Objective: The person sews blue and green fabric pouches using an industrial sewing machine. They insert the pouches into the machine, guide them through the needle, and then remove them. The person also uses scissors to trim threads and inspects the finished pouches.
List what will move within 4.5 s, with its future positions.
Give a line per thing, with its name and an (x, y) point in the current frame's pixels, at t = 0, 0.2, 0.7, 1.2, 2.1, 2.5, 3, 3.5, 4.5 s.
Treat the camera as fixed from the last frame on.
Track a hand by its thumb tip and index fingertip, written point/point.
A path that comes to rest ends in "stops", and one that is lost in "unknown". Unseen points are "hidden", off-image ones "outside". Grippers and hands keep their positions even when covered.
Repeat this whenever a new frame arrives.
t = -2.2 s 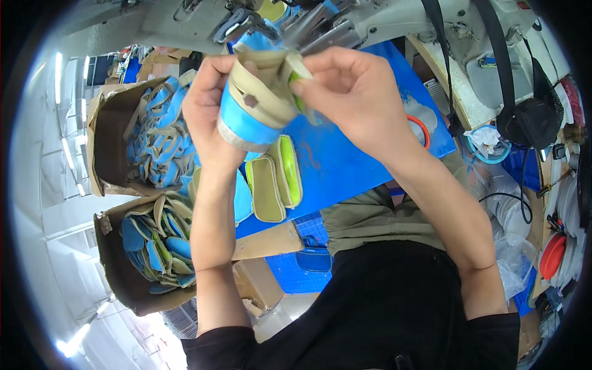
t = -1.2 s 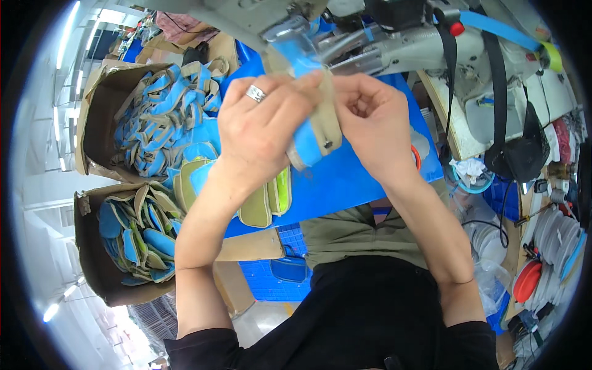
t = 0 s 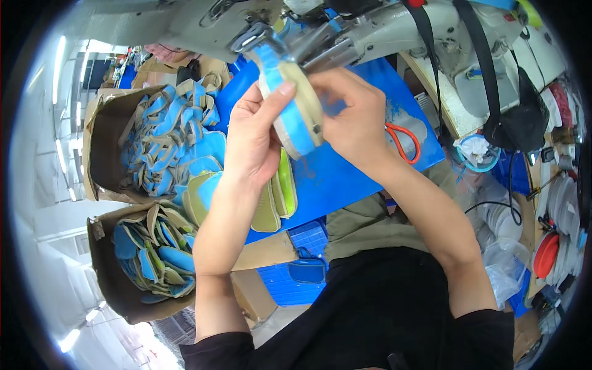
blue and green zippered pouch: (290, 104) (291, 103) (285, 100) (288, 100) (303, 121) (292, 112) (296, 120) (294, 107) (277, 89)
left hand: (288, 84)/(291, 74) (293, 85)/(292, 75) (288, 83)/(289, 73) (303, 87)/(292, 73) (312, 70)/(293, 59) (291, 112)/(298, 96) (313, 119)/(319, 113) (323, 109)/(323, 104) (287, 92)/(291, 84)
right hand: (307, 101)/(308, 86) (310, 103)/(312, 88) (305, 96)/(309, 81) (310, 101)/(312, 87) (323, 102)/(313, 90) (332, 143)/(325, 122) (339, 155)/(340, 137) (341, 146)/(335, 128) (309, 104)/(310, 86)

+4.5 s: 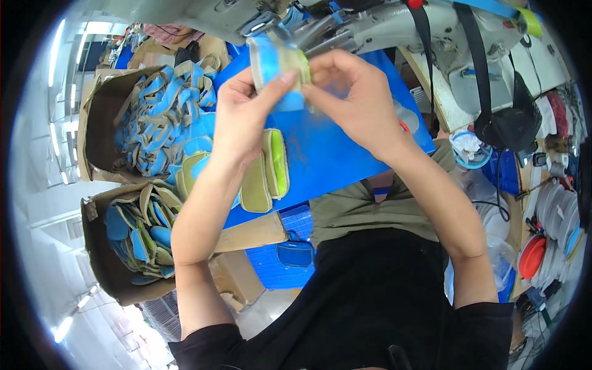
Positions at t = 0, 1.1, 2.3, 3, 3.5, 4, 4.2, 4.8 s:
blue and green zippered pouch: (279, 72) (282, 70) (285, 75) (291, 83) (290, 79) (293, 88) (294, 86) (294, 84)
left hand: (289, 75)/(293, 68) (292, 65)/(291, 58) (311, 72)/(298, 56) (300, 68)/(303, 65) (297, 62)/(302, 59) (285, 74)/(297, 66) (285, 75)/(298, 69) (305, 87)/(304, 75)
right hand: (309, 88)/(311, 71) (307, 79)/(310, 66) (314, 85)/(312, 71) (316, 91)/(310, 75) (315, 88)/(311, 73) (315, 88)/(315, 70) (318, 78)/(314, 73) (314, 82)/(308, 74)

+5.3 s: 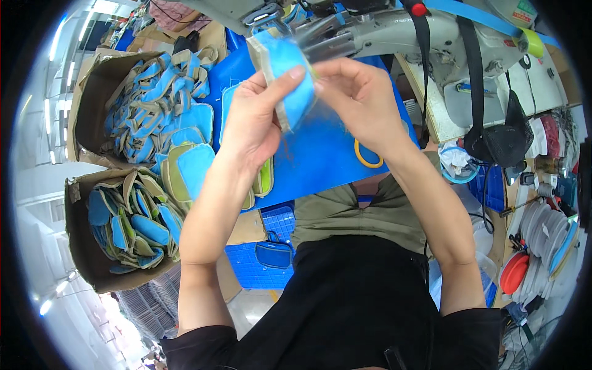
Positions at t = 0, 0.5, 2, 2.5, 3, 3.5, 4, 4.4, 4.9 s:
blue and green zippered pouch: (285, 79) (283, 72) (278, 80) (279, 75) (287, 68) (297, 85) (298, 97) stops
left hand: (297, 73)/(300, 70) (292, 64)/(295, 60) (282, 62)/(284, 58) (292, 71)/(285, 58) (305, 72)/(297, 60) (303, 65)/(293, 46) (300, 57)/(284, 35) stops
right hand: (314, 86)/(309, 75) (310, 75)/(308, 64) (295, 84)/(301, 71) (305, 86)/(302, 72) (307, 87)/(310, 76) (307, 88)/(309, 75) (308, 86)/(307, 75) (421, 13)/(411, 19) (300, 77)/(301, 67)

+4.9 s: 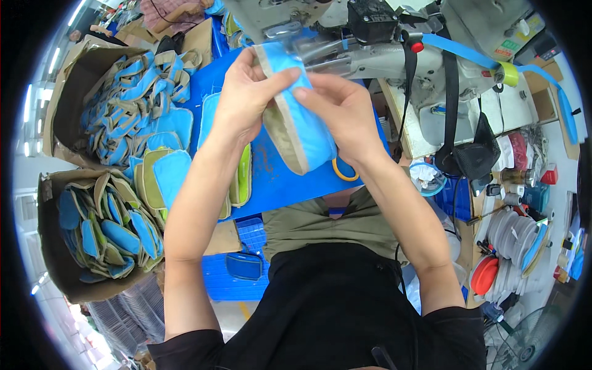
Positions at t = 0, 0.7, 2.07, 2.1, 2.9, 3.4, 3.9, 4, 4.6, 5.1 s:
blue and green zippered pouch: (294, 109) (288, 88) (253, 117) (253, 120) (259, 129) (231, 173) (246, 186) (247, 187) (304, 204) (321, 244)
red and yellow handled scissors: (343, 167) (343, 167) (343, 167) (343, 167) (311, 150) (351, 145) stops
left hand: (298, 72)/(282, 49) (308, 75)/(285, 53) (250, 118)/(259, 107) (247, 125)/(256, 113) (241, 126)/(253, 109) (180, 164)/(195, 141) (203, 192)/(215, 156) (263, 221)/(270, 195) (274, 195)/(269, 178) (298, 256)/(311, 251)
right hand: (298, 92)/(297, 82) (313, 95)/(305, 89) (527, 96)/(529, 87) (493, 117)/(502, 107) (303, 176)/(310, 142) (357, 162)/(363, 140) (316, 244)/(327, 181) (294, 254)/(290, 196) (321, 214)/(329, 195) (330, 215)/(353, 221)

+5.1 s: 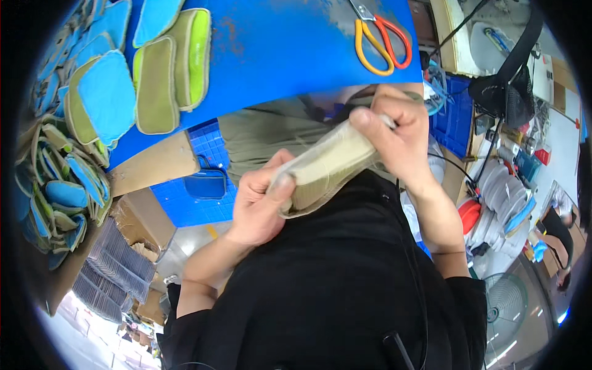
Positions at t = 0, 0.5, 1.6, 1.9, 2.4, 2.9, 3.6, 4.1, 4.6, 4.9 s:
blue and green zippered pouch: (328, 166) (321, 147) (333, 123) (342, 147) (338, 140) (329, 132) (326, 131) (337, 145) (340, 168) (339, 164)
left hand: (290, 185)/(309, 177) (245, 123)/(282, 119) (305, 97)/(318, 69) (320, 136)/(337, 131) (316, 123)/(327, 126) (308, 76)/(307, 82) (260, 93)/(285, 96) (320, 129)/(323, 126) (345, 187)/(359, 153) (349, 180)/(350, 150)
right hand: (347, 120)/(377, 134) (356, 81)/(353, 121) (343, 88)/(354, 101) (365, 100)/(379, 128) (363, 94)/(371, 117) (375, 62)/(358, 82) (373, 74)/(361, 101) (343, 109)/(338, 99) (336, 108)/(332, 109) (343, 120)/(337, 122)

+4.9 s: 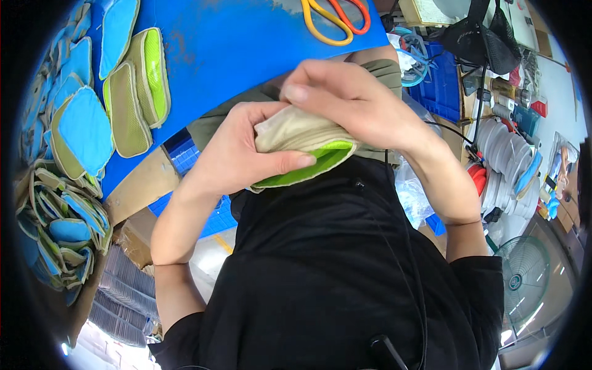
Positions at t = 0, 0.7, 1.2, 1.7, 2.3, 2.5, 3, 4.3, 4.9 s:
blue and green zippered pouch: (301, 148) (307, 137) (302, 132) (299, 112) (292, 131) (294, 125) (299, 121) (338, 65) (330, 74)
left hand: (314, 163)/(313, 131) (320, 157)/(319, 131) (320, 140)/(316, 118) (229, 104)/(233, 89) (188, 146)/(225, 124) (203, 157)/(235, 125) (237, 135)/(263, 132) (283, 83)/(270, 62) (248, 81)/(267, 80)
right hand: (290, 97)/(291, 103) (303, 77)/(295, 82) (295, 71)/(289, 82) (323, 47)/(307, 67) (334, 51)/(318, 63) (334, 52)/(320, 63) (363, 42)/(348, 52) (399, 43)/(372, 35) (407, 41)/(378, 38)

